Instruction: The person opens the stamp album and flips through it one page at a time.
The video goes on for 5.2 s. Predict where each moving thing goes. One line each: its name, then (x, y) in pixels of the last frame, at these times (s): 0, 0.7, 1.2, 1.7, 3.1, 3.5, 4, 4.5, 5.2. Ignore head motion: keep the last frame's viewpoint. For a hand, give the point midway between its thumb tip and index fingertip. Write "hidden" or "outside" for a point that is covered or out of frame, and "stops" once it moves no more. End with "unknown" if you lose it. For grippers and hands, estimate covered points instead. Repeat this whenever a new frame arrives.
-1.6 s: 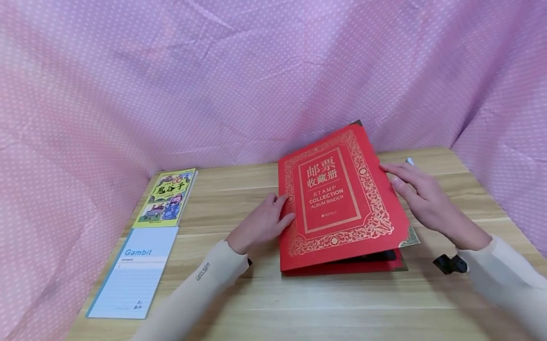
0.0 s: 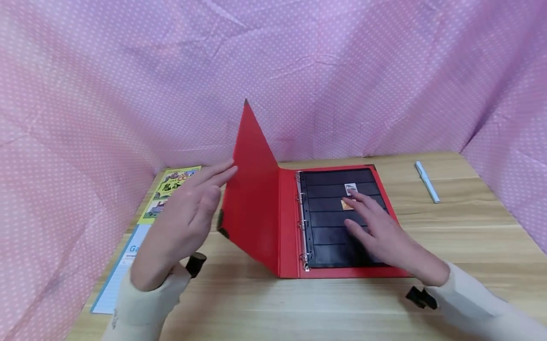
left hand: (226, 178) (204, 216) (220, 241) (223, 252) stops
right hand: (343, 213) (380, 222) (383, 223) (383, 219) (388, 214) (390, 213) (383, 209) (367, 208) (363, 177)

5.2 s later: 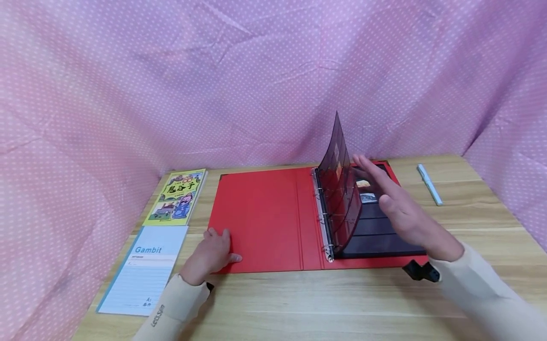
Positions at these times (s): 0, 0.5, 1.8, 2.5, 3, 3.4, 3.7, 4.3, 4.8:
left hand: (228, 256) (228, 255) (270, 229) (264, 229) (254, 230) (251, 233) unknown
right hand: (369, 177) (354, 182) (326, 225) (319, 222) (310, 227) (327, 221) (379, 225) (398, 223) (397, 221)

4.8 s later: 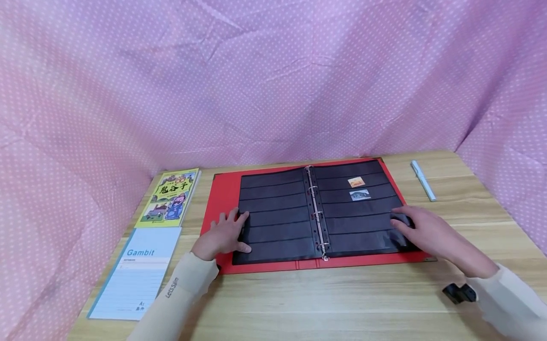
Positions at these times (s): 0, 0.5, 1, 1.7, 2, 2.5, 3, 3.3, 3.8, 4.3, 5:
left hand: (246, 234) (246, 233) (246, 234) (246, 233) (246, 233) (231, 199) (258, 214) (260, 226) (254, 225) (244, 223) (242, 229)
right hand: (392, 218) (388, 212) (392, 196) (387, 176) (370, 182) (320, 229) (315, 240) (317, 224) (313, 220) (304, 226) (367, 209)

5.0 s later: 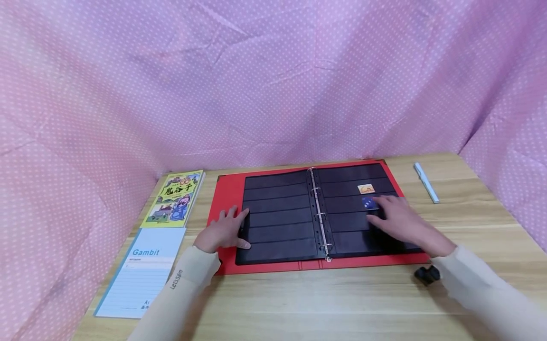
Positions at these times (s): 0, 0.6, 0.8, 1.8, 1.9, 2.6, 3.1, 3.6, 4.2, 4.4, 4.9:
right hand: (369, 210) (389, 214) (389, 208) (391, 179) (391, 177) (374, 178) (324, 223) (314, 239) (322, 225) stops

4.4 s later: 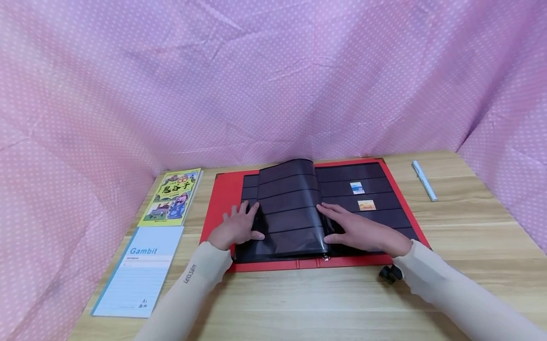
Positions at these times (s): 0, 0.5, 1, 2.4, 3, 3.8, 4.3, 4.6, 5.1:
left hand: (258, 221) (257, 222) (254, 222) (242, 229) (241, 228) unknown
right hand: (319, 224) (316, 224) (308, 223) (373, 214) (383, 218) (366, 219) (382, 188) (394, 181) (384, 178)

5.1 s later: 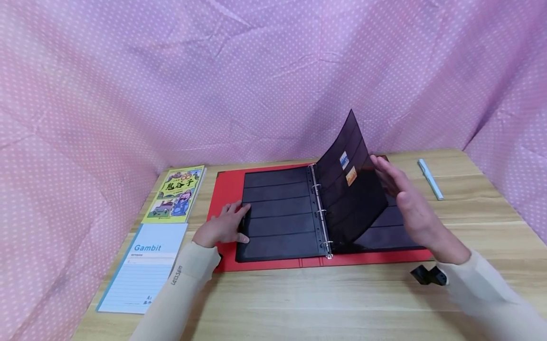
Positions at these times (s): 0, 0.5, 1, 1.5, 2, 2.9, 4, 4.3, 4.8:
right hand: (392, 176) (367, 188) (321, 230) (315, 238) (326, 227) (322, 227) (316, 229) (313, 233) (310, 234)

